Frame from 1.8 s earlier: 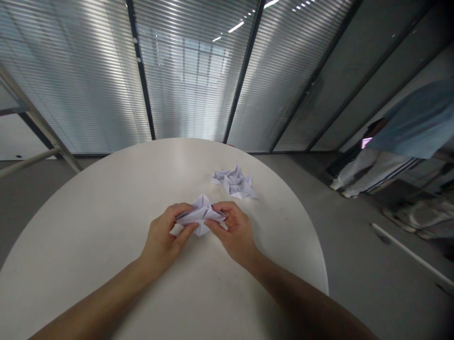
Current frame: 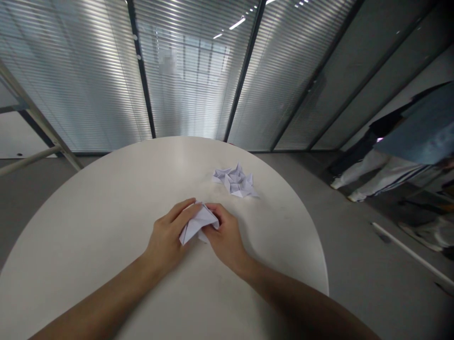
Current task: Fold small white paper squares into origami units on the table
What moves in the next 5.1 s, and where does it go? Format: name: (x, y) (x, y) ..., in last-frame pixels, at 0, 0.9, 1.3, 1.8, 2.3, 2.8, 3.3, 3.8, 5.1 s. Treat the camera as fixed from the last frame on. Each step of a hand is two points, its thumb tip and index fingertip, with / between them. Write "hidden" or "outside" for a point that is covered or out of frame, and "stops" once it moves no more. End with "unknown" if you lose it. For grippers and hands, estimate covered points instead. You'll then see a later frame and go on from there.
white origami paper: (199, 222) (197, 211) (202, 206) (201, 208) (201, 216) (205, 218) (202, 209) hidden (195, 204)
left hand: (188, 225)/(202, 205) (192, 222)/(200, 210) (193, 214)/(190, 198) (189, 213)/(194, 222) (194, 218)/(186, 204) (195, 223)/(200, 216) (193, 209)/(193, 207) (203, 231)/(192, 191) (167, 204)/(174, 190)
right hand: (205, 224)/(200, 210) (211, 215)/(210, 210) (210, 218)/(214, 200) (217, 211)/(215, 203) (211, 222)/(207, 215) (214, 219)/(209, 220) (222, 208)/(216, 198) unknown

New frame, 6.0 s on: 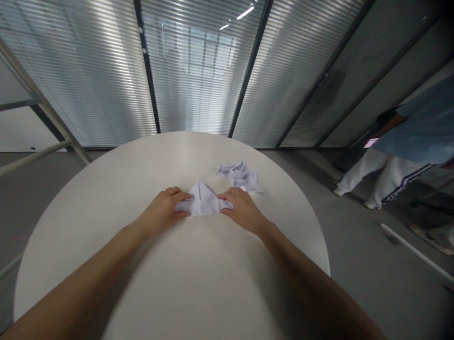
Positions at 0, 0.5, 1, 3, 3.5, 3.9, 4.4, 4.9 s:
white origami paper: (202, 201) (202, 202) (198, 203) (161, 178) (158, 192) (155, 212) (153, 216) (141, 189)
left hand: (188, 211)/(192, 199) (186, 218)/(184, 219) (188, 213)/(186, 200) (150, 173)/(143, 188) (126, 178)/(124, 190) (125, 205)/(123, 187) (145, 226)/(153, 199) (147, 194)/(125, 191)
right hand: (222, 210)/(217, 198) (224, 214)/(220, 215) (213, 209)/(214, 198) unknown

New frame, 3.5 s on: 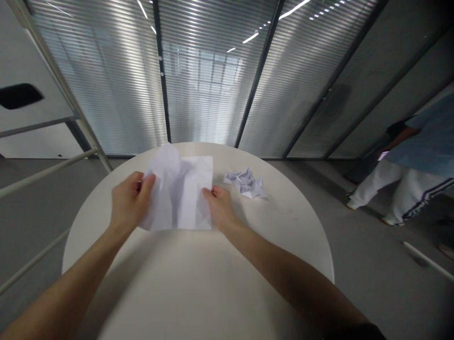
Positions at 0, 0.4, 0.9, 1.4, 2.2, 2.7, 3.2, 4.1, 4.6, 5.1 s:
white origami paper: (179, 191) (174, 209) (170, 214) (160, 191) (149, 190) stops
white origami paper boat: (248, 189) (248, 189) (248, 189) (247, 188) (242, 188) (217, 199) (214, 199) (213, 198) (217, 199) (219, 203)
left hand: (152, 180)/(148, 191) (146, 204)/(145, 189) (160, 224)/(168, 201) (163, 196)/(143, 194) (194, 202)/(191, 189) (212, 200)/(207, 180) (210, 200)/(199, 191) (213, 204)/(206, 189) (205, 196)/(212, 193) (208, 203)/(213, 196)
right hand: (203, 191)/(200, 193) (210, 201)/(211, 180) (197, 209)/(196, 192) (245, 191)/(248, 185) (246, 195)/(244, 193) (229, 202)/(227, 204) (227, 204)/(230, 207) (222, 208)/(226, 205) (231, 207)/(231, 199) (231, 210)/(236, 185)

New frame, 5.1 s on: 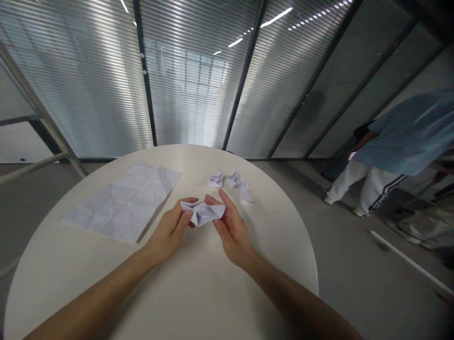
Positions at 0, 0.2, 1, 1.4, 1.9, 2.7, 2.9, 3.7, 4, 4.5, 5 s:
white origami paper boat: (203, 212) (204, 214) (205, 217) (198, 216) (187, 215) (201, 214) (200, 212) (200, 226) (202, 221) (203, 219) (207, 210)
left hand: (192, 212)/(198, 203) (194, 213)/(199, 206) (198, 215)/(204, 210) (202, 217)/(201, 201) (200, 222)/(192, 205) (196, 213)/(196, 208) (197, 210)/(196, 214) (196, 230)/(204, 206) (196, 226)/(202, 208) (194, 225)/(201, 206) (196, 218)/(207, 218)
right hand: (215, 219)/(220, 192) (217, 219)/(220, 191) (217, 219)/(212, 212) (213, 220)/(207, 210) (206, 229)/(196, 214) (207, 223)/(205, 210) (207, 220)/(203, 211) (202, 230)/(203, 240) (204, 227)/(205, 236) (210, 222)/(208, 224) (213, 220)/(208, 208)

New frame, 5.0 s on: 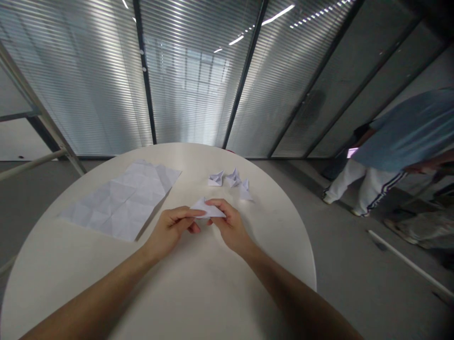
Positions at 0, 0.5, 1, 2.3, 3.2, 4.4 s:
left hand: (194, 217)/(205, 216) (195, 215)/(191, 207) (198, 221)/(190, 219) (196, 211)/(196, 197) (188, 213)/(194, 205) (196, 214)/(192, 196)
right hand: (212, 219)/(207, 207) (207, 218)/(209, 212) (207, 220)/(213, 208) (206, 218)/(207, 205) (212, 217)/(210, 212) (205, 225)/(205, 199)

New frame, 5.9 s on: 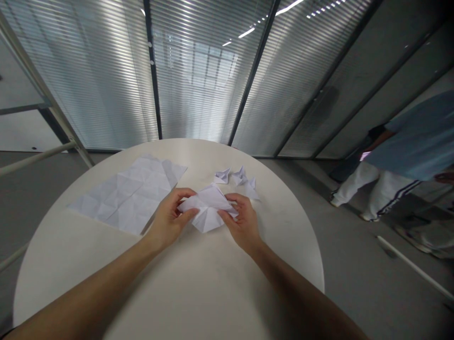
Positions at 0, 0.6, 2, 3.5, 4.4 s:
white origami paper boat: (208, 207) (207, 213) (212, 208) (198, 206) (205, 210)
left hand: (198, 208)/(194, 196) (198, 208)/(194, 196) (194, 205)/(195, 194) (179, 199)/(183, 191) (185, 211)/(188, 211)
right hand: (221, 211)/(225, 198) (227, 211)/(229, 208) (223, 207)/(224, 202) (218, 213)/(211, 200) (220, 223)/(216, 211)

